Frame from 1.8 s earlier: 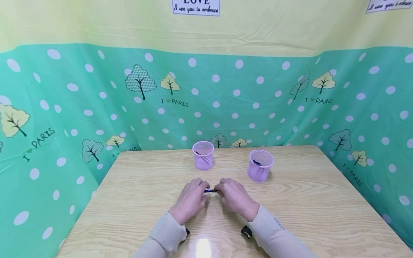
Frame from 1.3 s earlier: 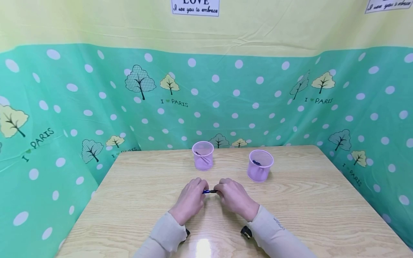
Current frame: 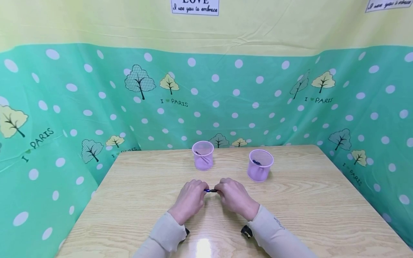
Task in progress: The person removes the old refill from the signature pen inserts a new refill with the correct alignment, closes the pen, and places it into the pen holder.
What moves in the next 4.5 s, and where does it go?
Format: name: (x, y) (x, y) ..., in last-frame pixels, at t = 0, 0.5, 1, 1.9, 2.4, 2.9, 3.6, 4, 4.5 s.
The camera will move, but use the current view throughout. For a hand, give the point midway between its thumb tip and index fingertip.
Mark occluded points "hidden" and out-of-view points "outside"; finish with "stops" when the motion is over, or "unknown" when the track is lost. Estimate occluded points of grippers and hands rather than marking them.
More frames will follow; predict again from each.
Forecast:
blue pen barrel: (206, 191) (206, 191) (204, 190) (202, 190) (200, 190) (198, 189) (196, 188) stops
left hand: (204, 193) (203, 192) (202, 192) (200, 192) (198, 192) (195, 191) (192, 191) stops

